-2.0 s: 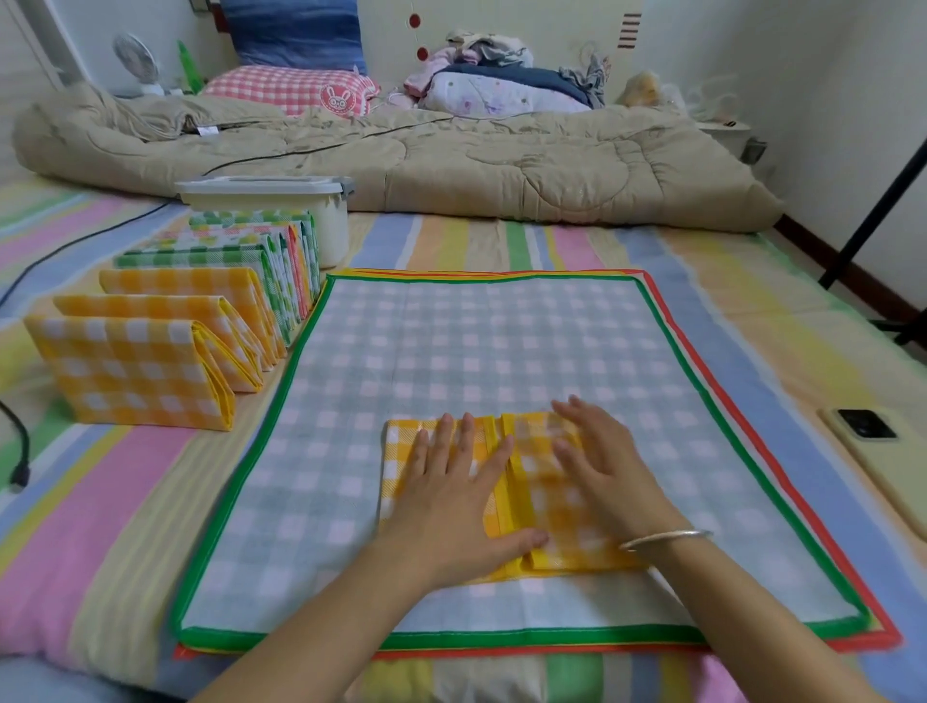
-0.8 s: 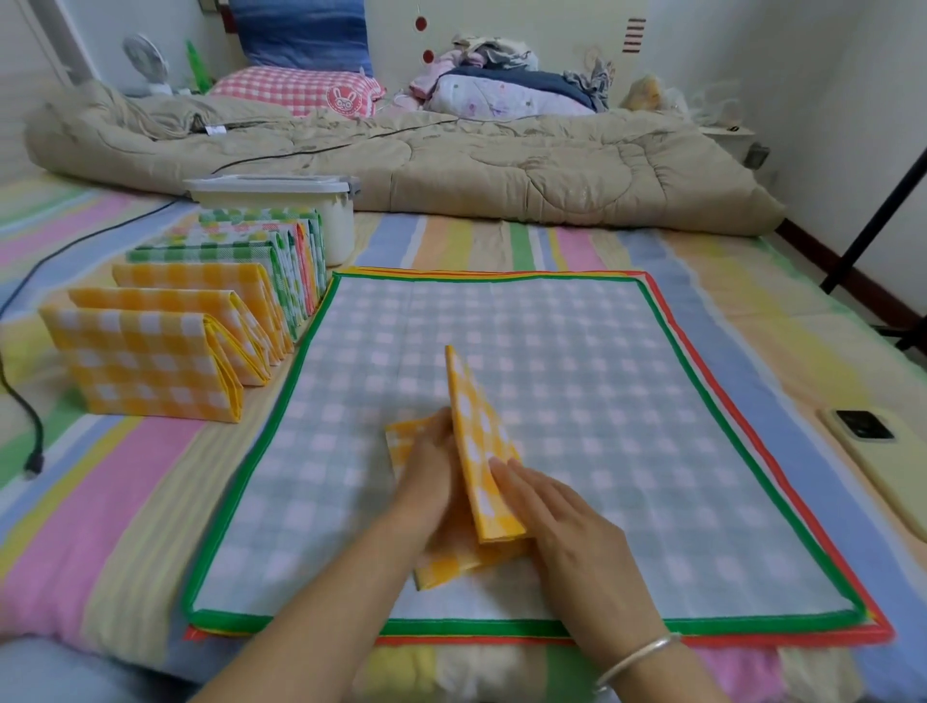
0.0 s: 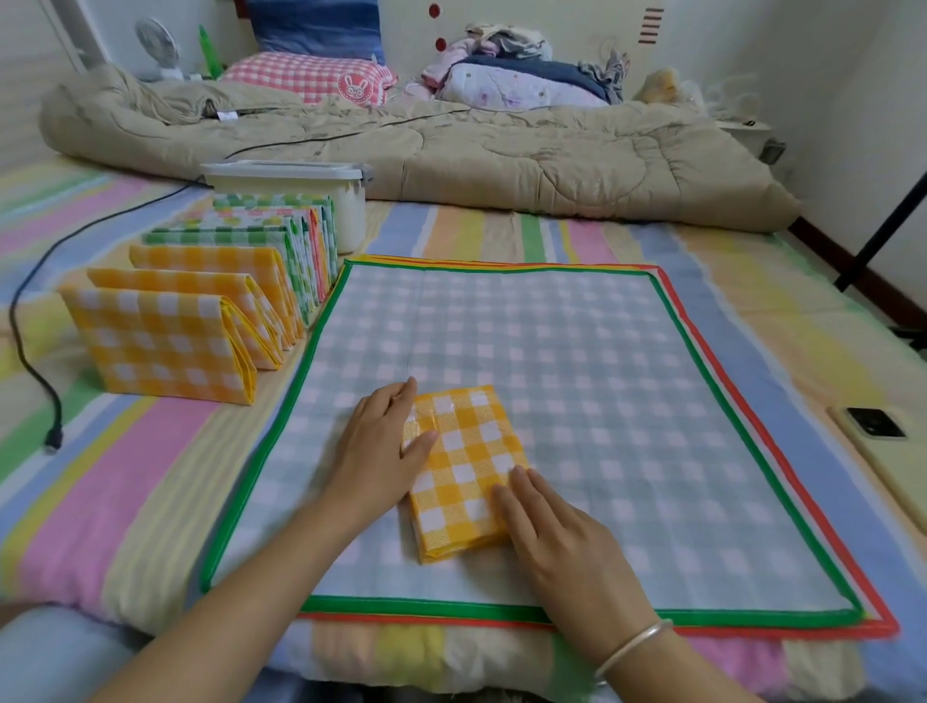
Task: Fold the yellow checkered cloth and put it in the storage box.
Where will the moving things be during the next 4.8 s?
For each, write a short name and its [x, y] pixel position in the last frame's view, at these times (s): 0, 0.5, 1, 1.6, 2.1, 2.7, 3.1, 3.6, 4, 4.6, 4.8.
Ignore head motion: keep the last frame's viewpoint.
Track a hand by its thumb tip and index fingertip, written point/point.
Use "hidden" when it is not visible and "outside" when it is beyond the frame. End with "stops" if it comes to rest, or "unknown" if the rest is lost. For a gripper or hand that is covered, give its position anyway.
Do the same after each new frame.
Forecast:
yellow checkered cloth: [463, 470] [466, 468] [457, 481] [458, 468] [451, 419] [197, 377] [173, 332] [225, 304] [174, 344] [165, 346] [165, 346]
left hand: [434, 423]/[411, 366] [493, 498]/[455, 402] [479, 564]/[456, 416] [480, 552]/[449, 416] [501, 464]/[416, 383] [176, 377]/[88, 364] [149, 334]/[80, 314] [201, 305]/[164, 291] [153, 356]/[64, 329] [333, 446]/[348, 434] [452, 544]/[455, 498]
right hand: [524, 525]/[507, 500] [510, 527]/[498, 507] [476, 440]/[463, 382] [500, 418]/[510, 406] [500, 443]/[521, 435] [300, 358]/[298, 338] [236, 367]/[240, 333] [285, 327]/[281, 298] [254, 361]/[248, 347] [441, 485]/[436, 485] [538, 540]/[539, 520]

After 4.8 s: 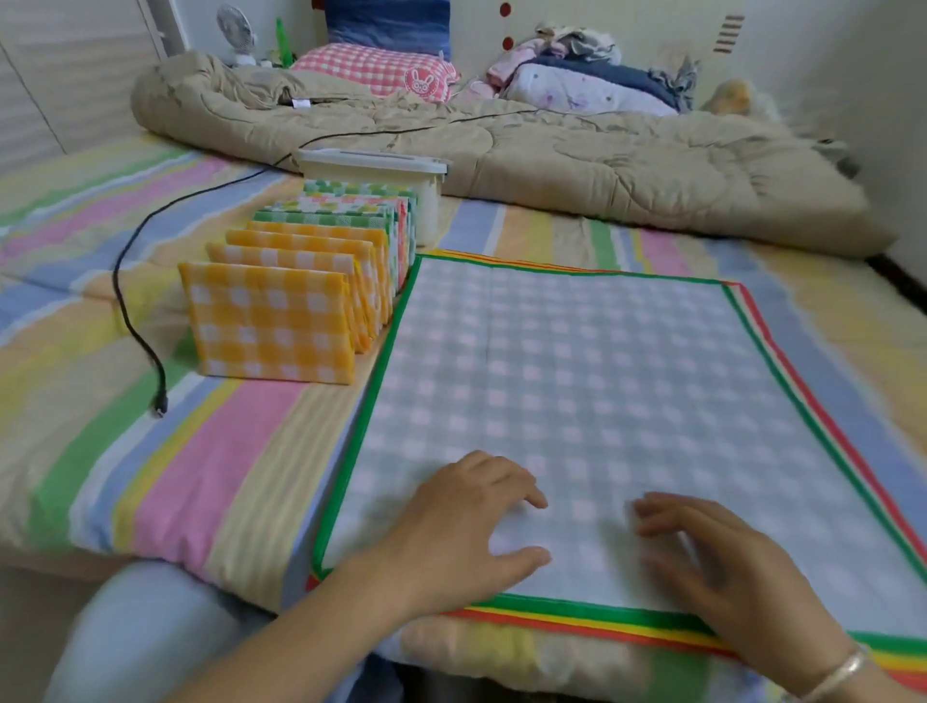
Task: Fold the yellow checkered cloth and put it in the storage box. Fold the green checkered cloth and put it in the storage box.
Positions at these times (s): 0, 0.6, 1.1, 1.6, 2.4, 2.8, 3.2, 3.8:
green checkered cloth: [594, 406] [588, 402] [576, 427] [567, 405] [560, 403] [563, 405] [560, 402] [554, 396]
left hand: [553, 550]/[547, 503] [590, 607]/[580, 508] [552, 507]/[506, 513] [540, 349]/[546, 318] [543, 420]/[531, 370] [533, 436]/[509, 431] [528, 438]/[502, 434] [542, 434]/[520, 391]
right hand: [643, 557]/[637, 536] [671, 594]/[648, 573] [658, 500]/[675, 520] [643, 373]/[662, 374] [599, 366]/[610, 339] [606, 415]/[603, 371] [602, 420]/[601, 369] [594, 412]/[589, 361]

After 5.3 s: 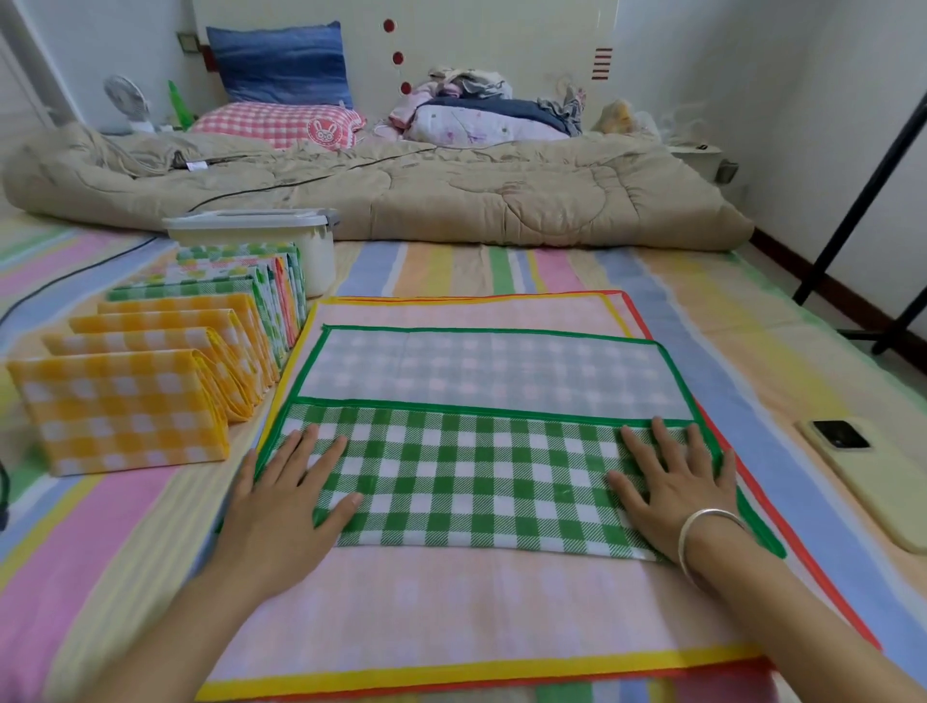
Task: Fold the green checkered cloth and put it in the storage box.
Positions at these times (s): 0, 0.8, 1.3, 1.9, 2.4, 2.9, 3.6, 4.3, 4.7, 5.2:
green checkered cloth: [492, 442] [487, 440] [487, 438] [482, 431] [489, 430] [486, 456] [485, 483] [477, 486] [468, 489] [484, 467]
left hand: [354, 491]/[338, 427] [350, 494]/[334, 429] [362, 495]/[346, 434] [493, 490]/[479, 452] [492, 486]/[488, 423] [486, 489]/[474, 465] [437, 579]/[439, 540] [432, 568]/[435, 559] [421, 573]/[438, 574] [430, 567]/[442, 538]
right hand: [609, 467]/[624, 420] [604, 459]/[616, 399] [602, 452]/[614, 399] [542, 388]/[549, 338] [500, 338]/[499, 301] [526, 460]/[528, 454] [519, 548]/[517, 517] [510, 444]/[498, 426] [461, 459]/[451, 429] [492, 510]/[484, 482]

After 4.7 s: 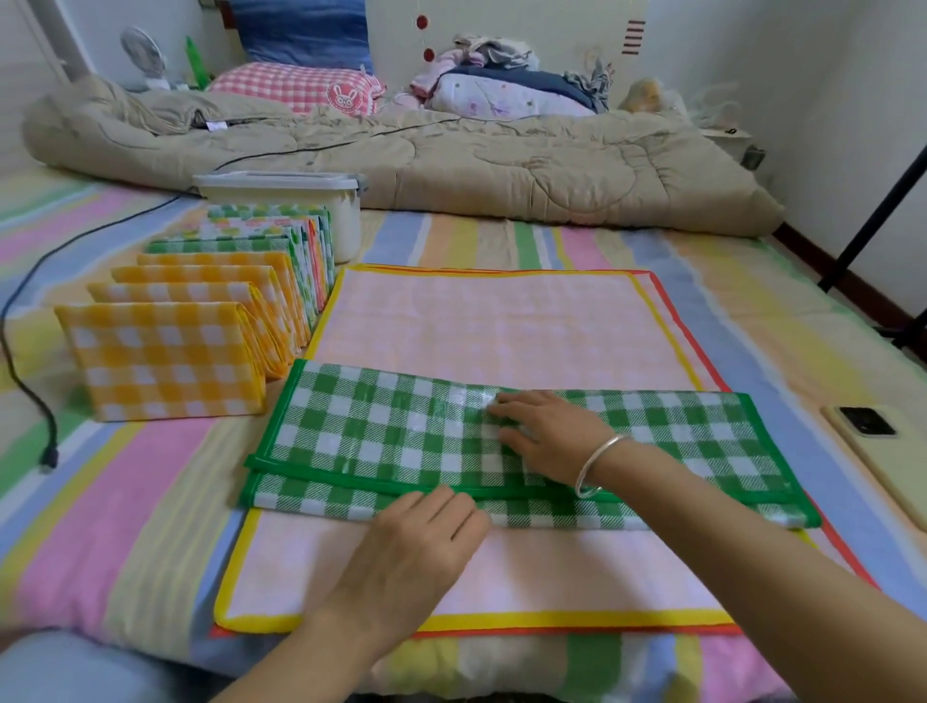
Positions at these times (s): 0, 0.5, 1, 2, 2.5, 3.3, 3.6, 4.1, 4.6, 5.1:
green checkered cloth: [500, 454] [516, 433] [526, 440] [530, 454] [532, 454] [519, 467] [525, 471] [515, 470] [504, 468] [481, 462]
left hand: [454, 530]/[472, 531] [461, 525]/[474, 498] [472, 509]/[487, 517] [484, 522]/[492, 509] [485, 516]/[477, 525] [515, 455]/[510, 398] [510, 458]/[504, 399] [461, 448]/[438, 392] [434, 449]/[370, 387] [634, 439]/[625, 420]
right hand: [494, 425]/[482, 397] [523, 475]/[514, 448] [538, 457]/[533, 451] [536, 528]/[514, 507] [538, 523]/[539, 527] [541, 447]/[518, 426] [553, 431]/[569, 391] [637, 432]/[670, 397] [636, 432]/[667, 396] [711, 424]/[683, 377]

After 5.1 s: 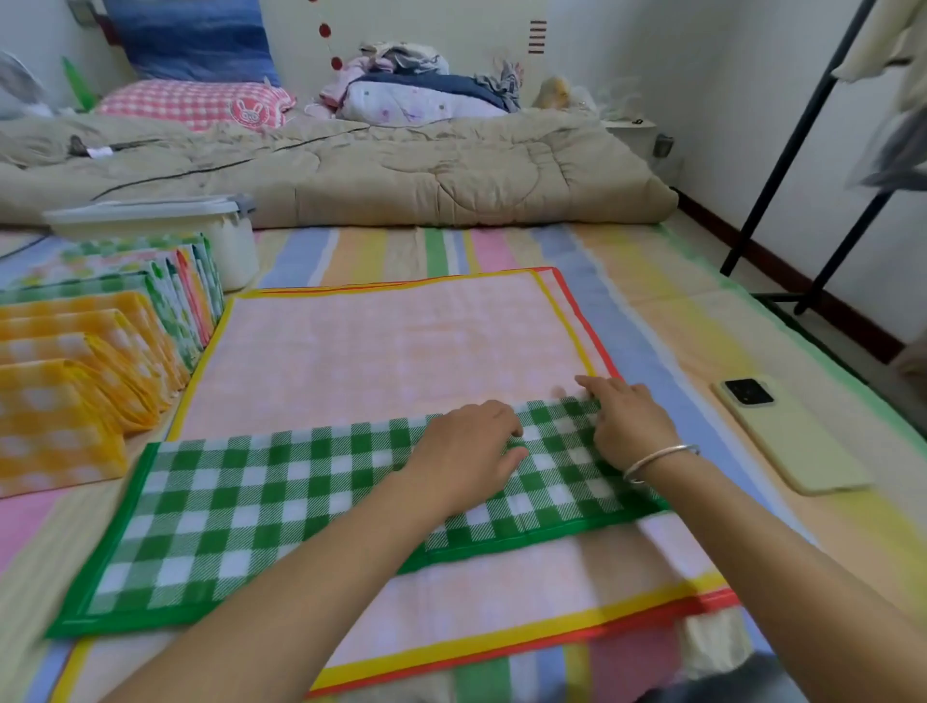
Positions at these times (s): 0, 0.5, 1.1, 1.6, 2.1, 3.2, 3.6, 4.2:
green checkered cloth: [384, 486] [379, 488] [387, 490] [360, 499] [301, 479] [317, 502] [313, 499] [328, 513]
left hand: [527, 442]/[523, 423] [563, 506]/[521, 441] [566, 520]/[526, 437] [553, 498]/[530, 439] [388, 484]/[413, 480] [458, 531]/[445, 487] [441, 547]/[436, 533] [250, 463]/[237, 430]
right hand: [608, 415]/[582, 370] [582, 416]/[605, 406] [591, 400]/[633, 429] [533, 383]/[533, 391] [410, 453]/[444, 457] [438, 430]/[433, 392] [398, 415]/[384, 401] [288, 561]/[296, 455]

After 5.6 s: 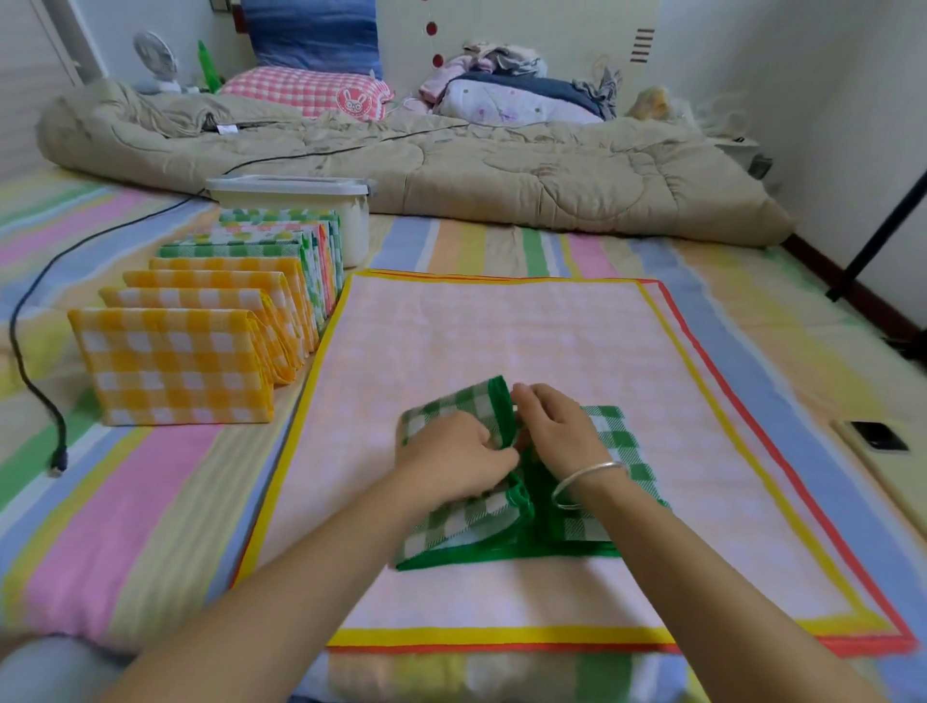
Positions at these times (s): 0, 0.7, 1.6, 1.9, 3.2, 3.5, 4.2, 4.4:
green checkered cloth: [519, 486] [515, 482] [523, 482] [527, 481] [538, 477] [542, 478] [469, 464] [460, 476]
left hand: [511, 452]/[492, 476] [513, 531]/[491, 418] [517, 540]/[504, 427] [525, 540]/[531, 419] [571, 524]/[533, 433] [574, 521]/[535, 431] [485, 459]/[466, 457] [420, 376]/[441, 378]
right hand: [513, 386]/[508, 409] [506, 429]/[512, 416] [551, 432]/[545, 407] [560, 489]/[549, 420] [649, 462]/[645, 469] [637, 439]/[607, 444] [504, 505]/[475, 446] [501, 512]/[472, 457]

